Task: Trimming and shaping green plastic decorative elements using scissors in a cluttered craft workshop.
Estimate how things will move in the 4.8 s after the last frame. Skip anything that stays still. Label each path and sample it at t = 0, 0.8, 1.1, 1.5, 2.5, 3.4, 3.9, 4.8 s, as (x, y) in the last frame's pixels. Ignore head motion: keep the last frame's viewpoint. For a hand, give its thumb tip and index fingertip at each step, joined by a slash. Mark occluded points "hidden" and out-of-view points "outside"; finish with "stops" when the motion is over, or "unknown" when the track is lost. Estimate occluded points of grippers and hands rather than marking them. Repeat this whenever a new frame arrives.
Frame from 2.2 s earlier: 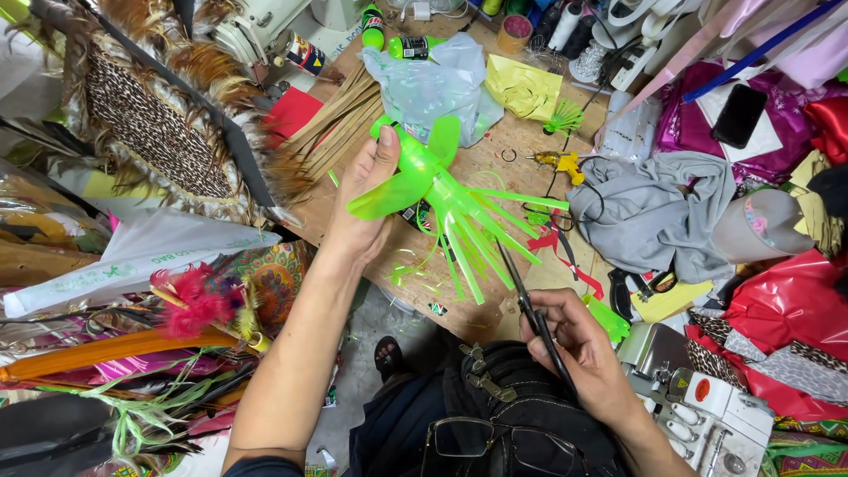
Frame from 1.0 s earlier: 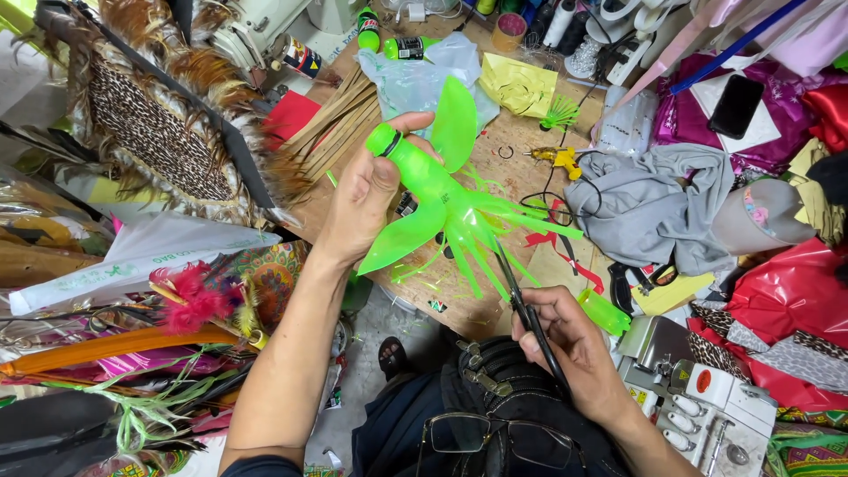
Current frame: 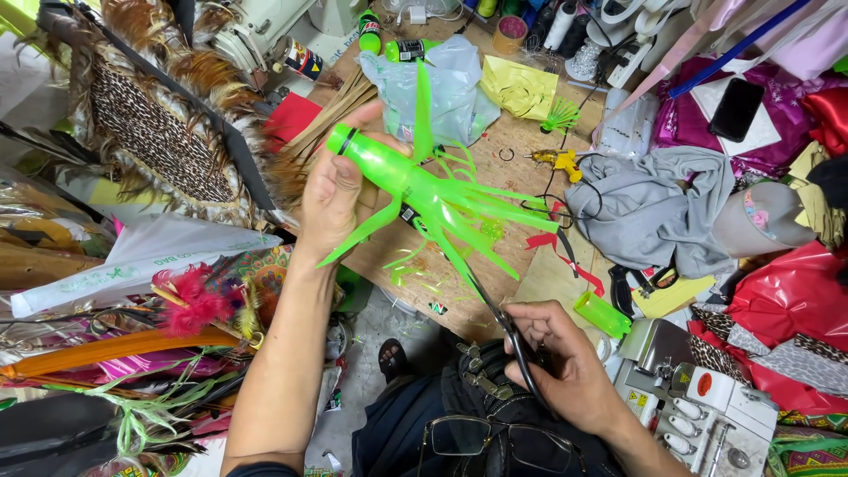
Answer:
green plastic bottle flower with leaves and fringe: (416, 186) (395, 173) (401, 179) (438, 203) (460, 200) (468, 214) stops
black scissors: (505, 322) (540, 310) (514, 314) (510, 310) (517, 302) (522, 309) stops
left hand: (345, 159)/(380, 109) (323, 175)/(322, 125) (329, 172)/(331, 115) (376, 179)/(391, 127) (411, 167)/(420, 115) (423, 179)/(429, 126) stops
right hand: (505, 368)/(507, 314) (535, 351)/(529, 320) (516, 345)/(515, 323) (510, 342)/(511, 313) (522, 328)/(525, 313) (525, 328)/(522, 321) (531, 335)/(522, 319) (533, 331)/(524, 320)

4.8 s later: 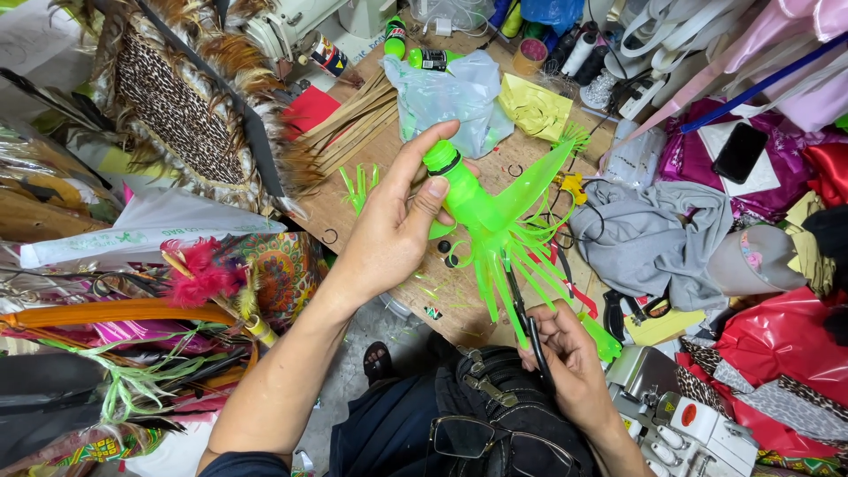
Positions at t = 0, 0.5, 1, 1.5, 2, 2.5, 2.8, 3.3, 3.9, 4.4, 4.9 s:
green plastic bottle flower with leaves and fringe: (484, 219) (487, 215) (444, 156) (471, 206) (477, 205) (482, 214) (481, 213) (479, 214) (472, 176) (446, 183) (439, 203)
black scissors: (523, 318) (526, 317) (521, 333) (518, 324) (519, 323) (519, 323) (519, 320) (518, 321) (518, 317) (568, 292) (551, 300)
left hand: (446, 178)/(454, 127) (452, 178)/(453, 148) (429, 106)/(427, 64) (491, 150)/(495, 111) (503, 154)/(498, 106) (506, 160)/(510, 123) (502, 160)/(504, 123) (501, 160)/(506, 126) (473, 125)/(474, 86) (402, 141)/(412, 126) (413, 169)/(412, 135)
right hand: (531, 340)/(523, 328) (527, 337)/(526, 331) (525, 362)/(521, 340) (524, 346)/(524, 342) (523, 339)/(527, 344) (522, 341)/(525, 342) (525, 342)/(521, 336) (520, 342)/(525, 342) (523, 337)/(521, 334) (562, 321)/(562, 309) (545, 329)/(548, 317)

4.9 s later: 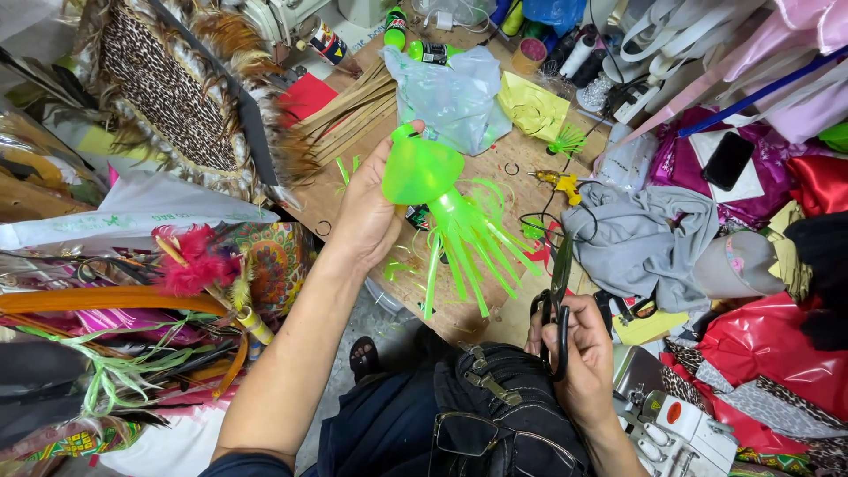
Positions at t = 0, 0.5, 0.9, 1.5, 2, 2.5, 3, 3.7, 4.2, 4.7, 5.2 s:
green plastic bottle flower with leaves and fringe: (445, 199) (444, 192) (445, 195) (454, 213) (457, 219) (461, 220) (463, 226) (461, 228) (464, 229) (467, 228) (476, 229)
black scissors: (555, 299) (529, 321) (523, 321) (516, 321) (510, 321) (514, 323) (512, 322) (510, 325) stops
left hand: (421, 163)/(420, 129) (394, 142)/(409, 104) (397, 148)/(414, 106) (421, 168)/(437, 118) (453, 169)/(474, 125) (466, 168)/(489, 126) (472, 176)/(496, 140) (470, 175)/(499, 141) stops
right hand: (549, 328)/(551, 317) (528, 349)/(526, 328) (525, 350)/(522, 330) (514, 347)/(516, 330) (514, 346)/(513, 337) (523, 346)/(516, 339) stops

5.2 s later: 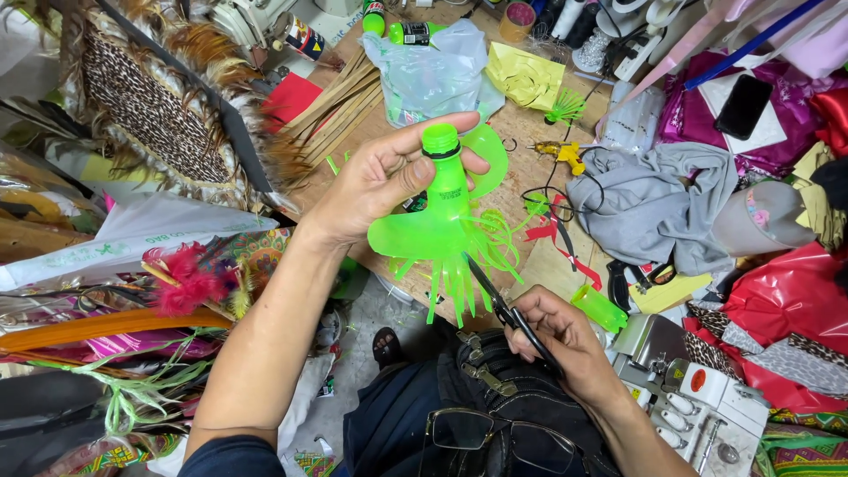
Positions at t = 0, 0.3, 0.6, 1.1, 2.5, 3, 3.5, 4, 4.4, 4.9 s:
green plastic bottle flower with leaves and fringe: (449, 219) (448, 219) (448, 219) (446, 209) (435, 226) stops
left hand: (435, 167)/(470, 120) (428, 168)/(466, 120) (427, 168)/(463, 120) (425, 155)/(454, 110) (399, 188)/(399, 121) (403, 194)/(405, 129) (409, 194)/(408, 138) (403, 189)/(411, 146) stops

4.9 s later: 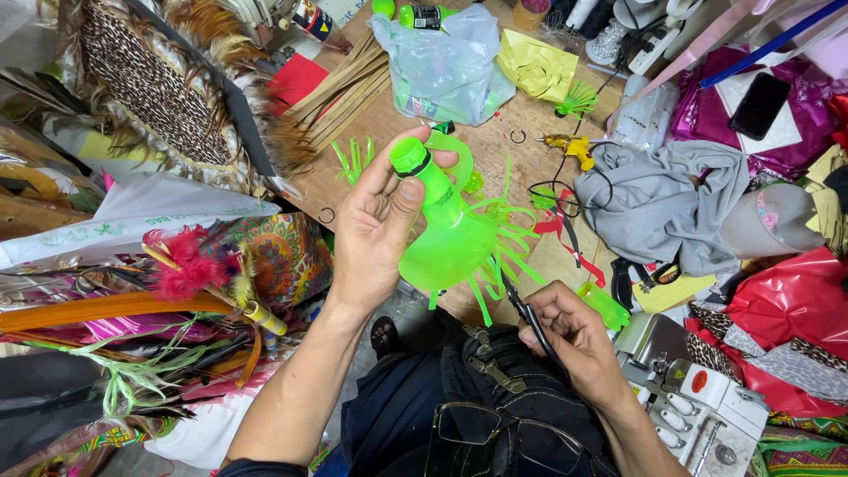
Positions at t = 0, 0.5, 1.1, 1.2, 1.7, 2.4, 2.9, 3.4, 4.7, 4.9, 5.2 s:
green plastic bottle flower with leaves and fringe: (450, 223) (452, 212) (408, 189) (414, 192) (456, 219) (447, 219) (480, 242) (413, 195) (408, 182) (408, 178) (402, 157)
black scissors: (522, 309) (520, 303) (610, 277) (616, 271) (597, 240) (582, 292) (548, 279) (641, 276) (570, 260) (569, 258) (563, 259)
left hand: (419, 182)/(427, 133) (409, 173)/(416, 128) (337, 156)/(348, 120) (344, 158)/(362, 125) (395, 195)/(409, 167) (407, 200)/(412, 176) (429, 216)/(445, 189) (350, 187)/(357, 157) (381, 199)/(387, 192) (402, 211)/(396, 193) (392, 201)/(420, 191)
right hand: (534, 328)/(528, 316) (525, 321)/(526, 320) (572, 310)/(596, 292) (571, 300)/(602, 282) (541, 264)/(581, 245) (527, 313)/(557, 282) (513, 296)/(554, 275) (601, 275)/(650, 283) (549, 285)/(572, 265) (547, 283)/(567, 266) (548, 282)/(563, 265)

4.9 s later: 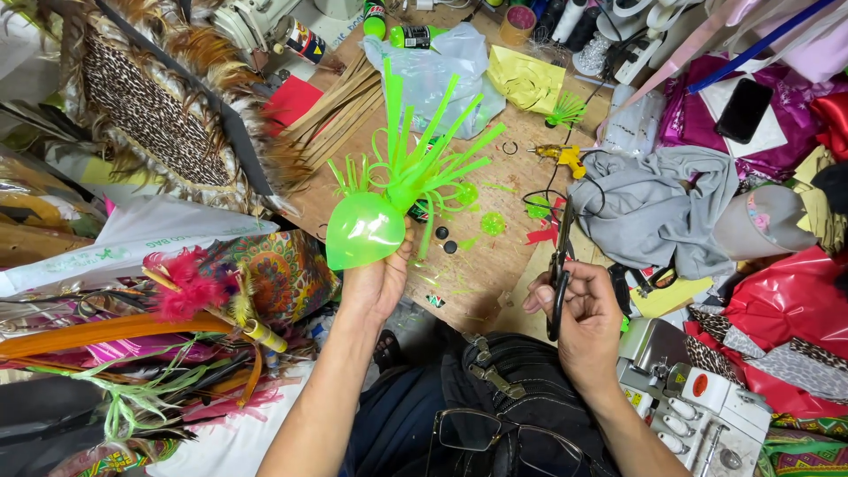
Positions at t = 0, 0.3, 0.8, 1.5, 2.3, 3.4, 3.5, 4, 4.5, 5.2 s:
green plastic bottle flower with leaves and fringe: (400, 193) (394, 173) (427, 186) (427, 214) (351, 176) (382, 193) (380, 189) (368, 151) (361, 151) (390, 120)
black scissors: (559, 266) (554, 267) (548, 274) (549, 276) (519, 284) (534, 307) (553, 294) (513, 351) (507, 344) (518, 298)
left hand: (395, 225)/(390, 208) (385, 216)/(412, 206) (414, 231)/(442, 233) (413, 233)/(410, 216) (289, 165)/(319, 151) (324, 175)/(348, 161) (308, 174)/(334, 159) (284, 132)/(331, 119) (284, 103)/(347, 98) (352, 162)/(381, 147)
right hand: (540, 292)/(558, 274) (541, 290)/(554, 274) (541, 296)/(548, 277) (537, 302)/(542, 276) (509, 318)/(523, 286) (526, 329)/(532, 300) (550, 339)/(555, 307) (520, 385)/(514, 363) (508, 369)/(515, 365) (514, 338)/(524, 312)

